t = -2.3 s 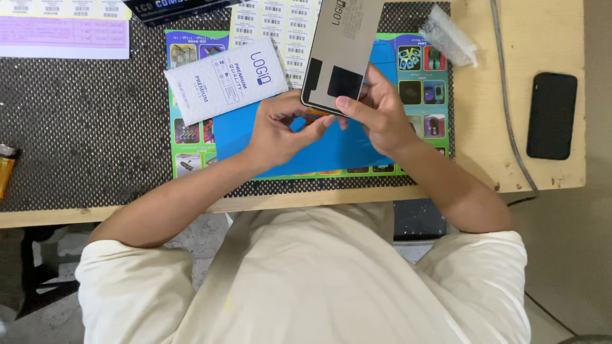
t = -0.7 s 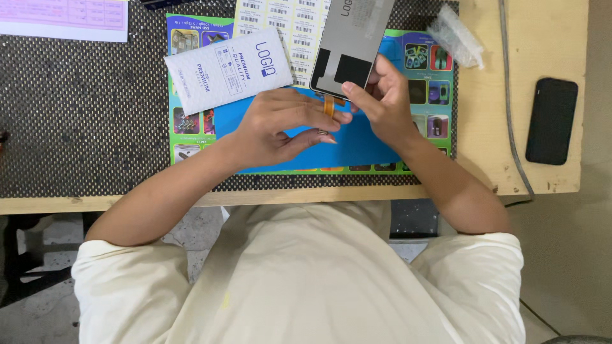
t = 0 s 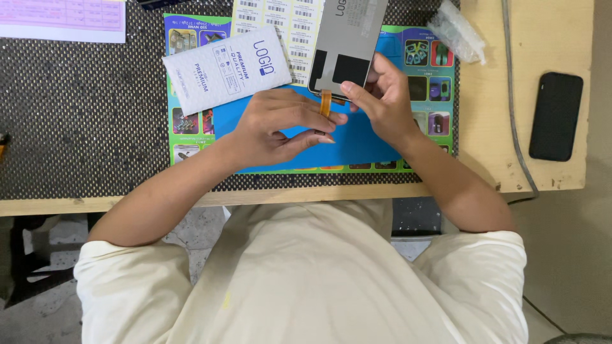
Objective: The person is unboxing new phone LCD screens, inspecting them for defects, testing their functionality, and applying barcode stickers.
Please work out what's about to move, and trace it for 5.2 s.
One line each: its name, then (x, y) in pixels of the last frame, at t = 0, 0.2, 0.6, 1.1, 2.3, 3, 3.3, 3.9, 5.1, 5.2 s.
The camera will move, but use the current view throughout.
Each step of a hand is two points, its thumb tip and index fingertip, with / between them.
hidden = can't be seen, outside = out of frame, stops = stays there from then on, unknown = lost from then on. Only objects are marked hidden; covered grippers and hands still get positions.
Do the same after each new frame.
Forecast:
phone LCD screen with orange flex cable: (348, 33) (345, 37) (321, 74) (328, 58) (302, 49) (303, 51) (304, 52) (312, 51) (317, 77) (319, 78)
small white barcode sticker: hidden hidden hidden hidden (349, 60) (349, 60) (350, 61) (373, 43) (322, 95) (327, 95)
left hand: (333, 145)/(335, 138) (331, 134)/(333, 130) (325, 115)/(335, 118) (327, 104)/(333, 105) (285, 62)/(293, 61) (287, 65)/(292, 63) (288, 64)/(293, 64) (296, 70)/(302, 65) (305, 83)/(315, 55) (296, 74)/(315, 68)
right hand: (344, 88)/(344, 69) (341, 91)/(346, 82) (351, 102)/(338, 121) (349, 99)/(328, 94) (371, 56)/(368, 55) (362, 58)/(350, 59) (370, 55)/(354, 58) (379, 48)/(378, 44) (336, 89)/(328, 77) (341, 87)/(330, 73)

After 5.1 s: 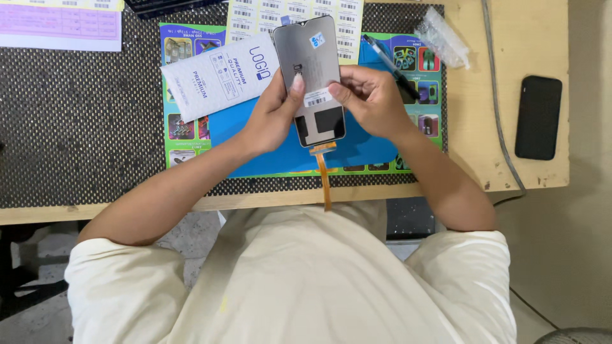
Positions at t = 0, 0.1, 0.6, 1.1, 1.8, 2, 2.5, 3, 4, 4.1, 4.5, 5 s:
phone LCD screen with orange flex cable: (312, 81) (314, 83) (308, 121) (305, 124) (305, 128) (305, 128) (307, 128) (306, 129) (304, 130) (304, 130) (311, 128) (361, 81)
white LOGIQ padded sleeve: (223, 77) (223, 77) (223, 77) (200, 69) (203, 72) (203, 73) (203, 73) (203, 73) (203, 73) (203, 73) (203, 73) (212, 66)
clear and black pen: (390, 67) (390, 67) (390, 67) (382, 64) (359, 103) (357, 101) (356, 101) (358, 101) (373, 90) (369, 68) (343, 70) (343, 70)
small white barcode sticker: (318, 98) (322, 99) (316, 124) (312, 128) (312, 130) (312, 130) (312, 130) (312, 130) (311, 131) (310, 131) (316, 132) (366, 90)
left hand: (301, 88)/(310, 61) (292, 79)/(310, 74) (296, 96)/(285, 84) (301, 112)/(282, 93) (304, 120)/(291, 96) (304, 120)/(291, 96) (305, 119)/(292, 95) (305, 118)/(292, 94) (292, 156)/(288, 102) (292, 158)/(286, 106) (292, 152)/(298, 100) (259, 106)/(224, 17)
right hand: (331, 93)/(323, 81) (336, 91)/(325, 78) (379, 101)/(396, 73) (390, 93)/(388, 78) (318, 118)/(334, 122) (318, 115)/(337, 123) (318, 113)/(336, 122) (319, 113)/(336, 121) (335, 101)/(352, 112) (347, 88)/(359, 94) (333, 107)/(323, 86) (361, 74)/(357, 27)

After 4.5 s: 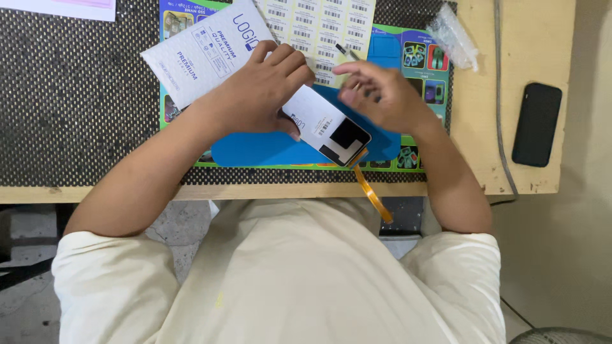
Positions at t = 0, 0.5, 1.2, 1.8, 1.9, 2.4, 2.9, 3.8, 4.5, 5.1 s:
phone LCD screen with orange flex cable: (318, 120) (375, 76) (396, 25) hidden hidden hidden hidden hidden hidden hidden
white LOGIQ padded sleeve: (208, 53) (218, 46) (279, 69) (280, 71) (287, 80) hidden hidden hidden hidden hidden
clear and black pen: (358, 62) (358, 62) (358, 62) (358, 62) (359, 62) (359, 62) (388, 53) (441, 38) stops
small white barcode sticker: (323, 125) (380, 85) (391, 30) hidden hidden hidden hidden hidden hidden hidden
white LOGIQ padded sleeve: hidden hidden hidden hidden outside outside outside (332, 28) (320, 59) (304, 57)
left hand: (297, 144)/(307, 90) (266, 93)/outside (333, 117)/(309, 29) (334, 127)/(309, 30) (315, 93)/(310, 23) outside outside (286, 27)/(293, 12) (344, 123)/(313, 12) (314, 89)/(323, 19)
right hand: (345, 101)/(334, 77) (378, 68)/(375, 18) (419, 38)/(469, 8) (339, 88)/(336, 61) (346, 85)/(342, 57) (355, 81)/(337, 70) (372, 55)/(368, 34) (313, 97)/(299, 92) (358, 76)/(362, 56) (375, 49)/(374, 66)

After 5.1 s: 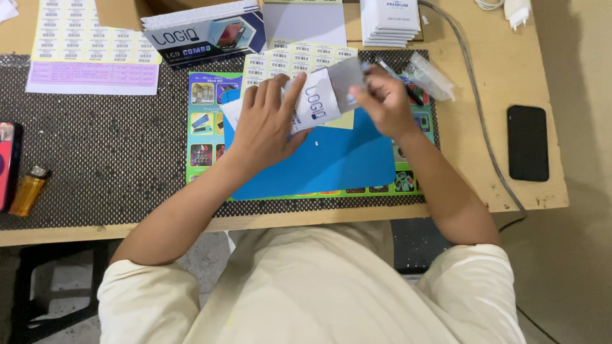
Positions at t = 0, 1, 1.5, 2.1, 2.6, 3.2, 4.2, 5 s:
phone LCD screen with orange flex cable: (342, 82) (335, 83) (352, 82) (341, 88) (327, 89) (360, 73) (355, 71) (331, 85)
left hand: (308, 132)/(305, 79) (316, 131)/(313, 118) (324, 145)/(328, 150) (314, 143)/(326, 155) (324, 141)/(327, 140) (313, 126)/(330, 130) (325, 165)/(325, 151) (324, 157)/(324, 147)
right hand: (353, 96)/(355, 109) (334, 132)/(336, 130) (355, 117)/(349, 103) (354, 115)/(338, 97) (341, 119)/(325, 108) (367, 96)/(360, 81) (365, 89)/(359, 88) (343, 113)/(332, 105)

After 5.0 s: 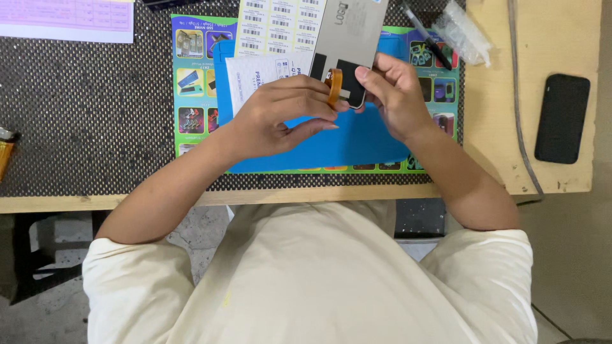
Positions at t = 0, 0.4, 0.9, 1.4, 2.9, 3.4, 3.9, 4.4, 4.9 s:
phone LCD screen with orange flex cable: (349, 40) (331, 75) (333, 114) (330, 70) outside (321, 2) (294, 15) (285, 22) (286, 16)
clear LOGIQ protective film: hidden hidden hidden hidden (312, 62) (342, 56) (295, 81) (281, 87) (296, 59)
left hand: (336, 134)/(337, 123) (334, 128)/(349, 129) (335, 131)/(333, 125) (322, 108)/(337, 113) (297, 62)/(281, 64) (283, 70)/(278, 55) (251, 79)/(258, 46) (237, 74)/(234, 56) (250, 66)/outside
right hand: (360, 76)/(347, 66) (352, 90)/(349, 110) (350, 104)/(330, 137) (352, 101)/(337, 110) (347, 117)/(347, 113) (424, 46)/(421, 46) (376, 90)/(375, 91) (359, 109)/(358, 108) (373, 70)/(370, 71)

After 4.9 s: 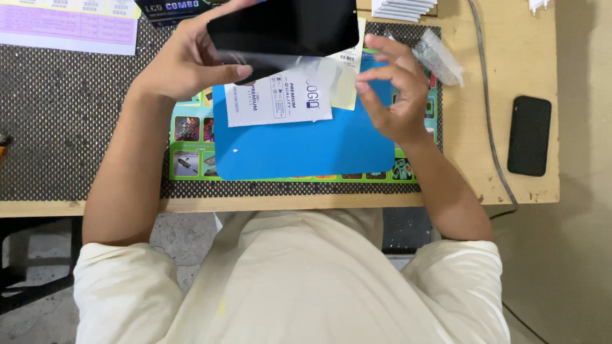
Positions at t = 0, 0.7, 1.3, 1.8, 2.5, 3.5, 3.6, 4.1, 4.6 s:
phone LCD screen with orange flex cable: (284, 34) (316, 87) (320, 80) (312, 38) (322, 46) (329, 49) (331, 55) (344, 74) (349, 103)
clear LOGIQ protective film: (292, 73) (324, 74) (324, 78) (334, 62) (338, 55) (329, 49) (331, 55) (344, 74) hidden
left hand: (249, 78)/(258, 8) (272, 72)/(298, 69) (275, 68)/(288, 87) (283, 87)/(284, 34) (295, 91)/(293, 47) (302, 91)/(307, 55) (304, 94)/(306, 59) (302, 100)/(314, 71) (324, 130)/(333, 128)
right hand: (361, 84)/(359, 85) (394, 68)/(397, 70) (391, 72)/(392, 74) (405, 65)/(402, 57) (406, 59)/(404, 60) (356, 88)/(363, 34) (371, 76)/(387, 18) (380, 62)/(393, 52) (374, 77)/(368, 71)

